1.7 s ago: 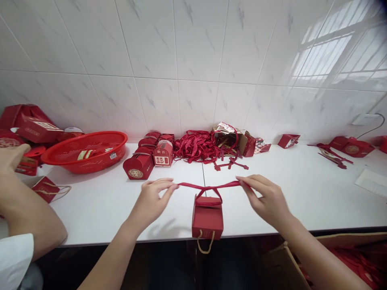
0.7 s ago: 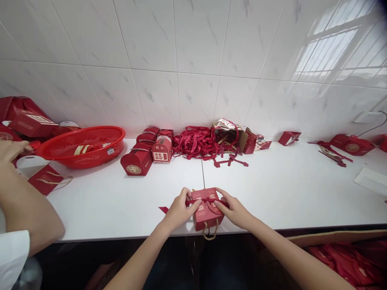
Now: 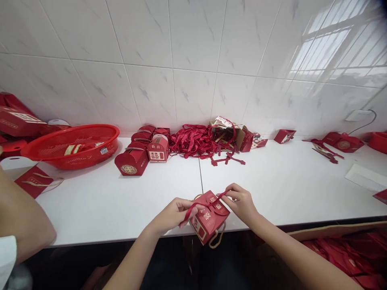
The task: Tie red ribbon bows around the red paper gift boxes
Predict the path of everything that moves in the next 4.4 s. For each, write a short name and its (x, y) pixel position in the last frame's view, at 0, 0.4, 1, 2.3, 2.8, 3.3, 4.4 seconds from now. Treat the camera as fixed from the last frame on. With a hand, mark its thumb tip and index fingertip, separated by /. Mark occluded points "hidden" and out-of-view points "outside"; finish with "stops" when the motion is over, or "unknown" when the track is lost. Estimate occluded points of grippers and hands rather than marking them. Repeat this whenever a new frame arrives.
red gift box with rope handles: (209, 216) (210, 220) (206, 218) (295, 139) stops
red satin ribbon: (209, 205) (206, 203) (205, 208) (297, 133) stops
red gift box with round gold emblem: (132, 161) (132, 161) (132, 161) (132, 161) (136, 159) (158, 186) (178, 207)
left hand: (199, 213)/(204, 215) (201, 206)/(212, 201) (192, 206)/(197, 208) (154, 192)/(146, 181) (145, 163)/(133, 155) (159, 196)/(159, 185) (177, 224)/(185, 206)
right hand: (223, 196)/(222, 203) (207, 207)/(206, 209) (217, 211)/(218, 214) (254, 179)/(257, 167) (241, 207)/(235, 194) (217, 185)/(217, 176) (213, 204)/(207, 205)

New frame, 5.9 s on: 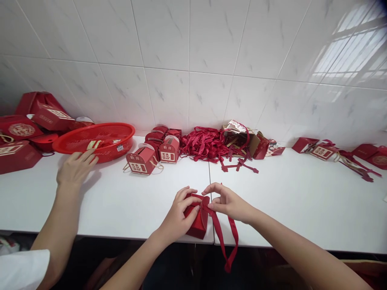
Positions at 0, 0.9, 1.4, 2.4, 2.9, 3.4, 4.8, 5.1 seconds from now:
red gift box with round gold emblem: (197, 216) (198, 217) (195, 215) (197, 219) (198, 217) (200, 219) (199, 190) (198, 188)
red satin ribbon: (226, 238) (223, 243) (234, 222) (175, 207) (202, 211) (204, 208) (187, 203) (187, 203)
left hand: (196, 206)/(203, 203) (194, 201)/(197, 205) (184, 208)/(186, 193) (163, 205)/(163, 210) (193, 203)/(187, 205) (189, 205)/(182, 210) (190, 217)/(191, 209) (189, 209)/(184, 197)
right hand: (207, 206)/(207, 196) (199, 205)/(195, 202) (252, 199)/(239, 195) (203, 211)/(202, 196) (214, 213)/(215, 214) (221, 207)/(220, 212) (220, 184)/(212, 186) (218, 179)/(210, 178)

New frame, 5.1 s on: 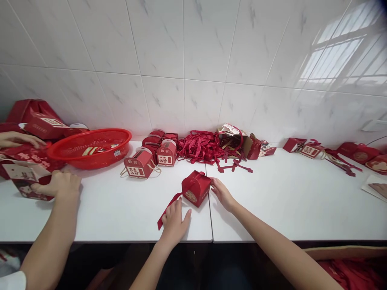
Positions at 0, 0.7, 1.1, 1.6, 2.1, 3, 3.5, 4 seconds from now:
red gift box with round gold emblem: (196, 188) (201, 222) (201, 223) (203, 221) (205, 220) (207, 221) (209, 227) (210, 229)
red satin ribbon: (172, 205) (201, 210) (203, 212) (206, 211) (202, 210) (207, 207) (210, 210) (212, 213)
right hand: (214, 179)/(207, 179) (226, 216)/(219, 209) (231, 211)/(230, 212) (232, 208)/(231, 207) (228, 210)/(230, 211) (247, 198)/(245, 193) (242, 181)/(237, 181) (236, 172)/(234, 171)

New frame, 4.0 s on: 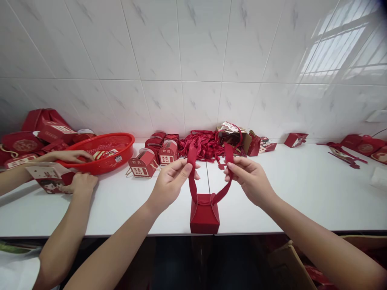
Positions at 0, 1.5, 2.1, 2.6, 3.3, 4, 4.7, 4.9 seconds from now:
red satin ribbon: (207, 201) (203, 186) (205, 206) (205, 203) (208, 205) (206, 203) (207, 205) (204, 207)
left hand: (192, 165)/(198, 169) (186, 180)/(185, 165) (182, 199)/(181, 199) (200, 202)/(194, 203) (186, 207)/(187, 213) (203, 208)/(209, 202) (202, 212)/(211, 213) (203, 213)/(209, 216)
right hand: (229, 165)/(228, 165) (232, 183)/(229, 184) (236, 200)/(233, 193) (216, 206)/(211, 195) (228, 206)/(233, 216) (211, 205)/(213, 212) (214, 215)/(215, 212) (212, 218)/(211, 217)

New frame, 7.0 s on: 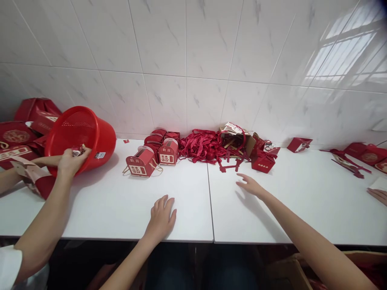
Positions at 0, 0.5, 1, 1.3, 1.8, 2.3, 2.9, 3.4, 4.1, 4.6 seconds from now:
red gift box with rope handles: (141, 162) (141, 162) (139, 161) (138, 160) (154, 167) (176, 190) (187, 191) stops
right hand: (241, 180)/(237, 176) (263, 173)/(264, 170) (258, 182)/(260, 178) (258, 182)/(259, 178) (255, 188)/(257, 185) (251, 205)/(253, 196) (250, 218)/(254, 206) unknown

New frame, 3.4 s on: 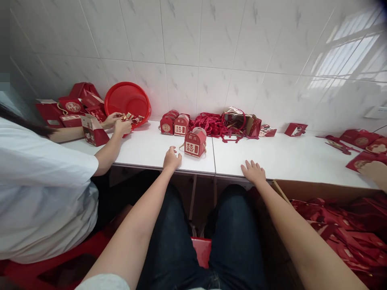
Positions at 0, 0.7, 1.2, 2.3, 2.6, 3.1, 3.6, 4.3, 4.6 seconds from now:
red satin ribbon: hidden hidden hidden hidden hidden hidden (214, 130) (238, 114) (228, 126)
left hand: (179, 154)/(176, 147) (180, 157)/(180, 151) (180, 158)/(182, 154) (181, 157)/(180, 151) (181, 156)/(181, 145) (197, 140)/(181, 126) (195, 139)/(180, 128) (199, 134)/(198, 132) (197, 137)/(197, 138)

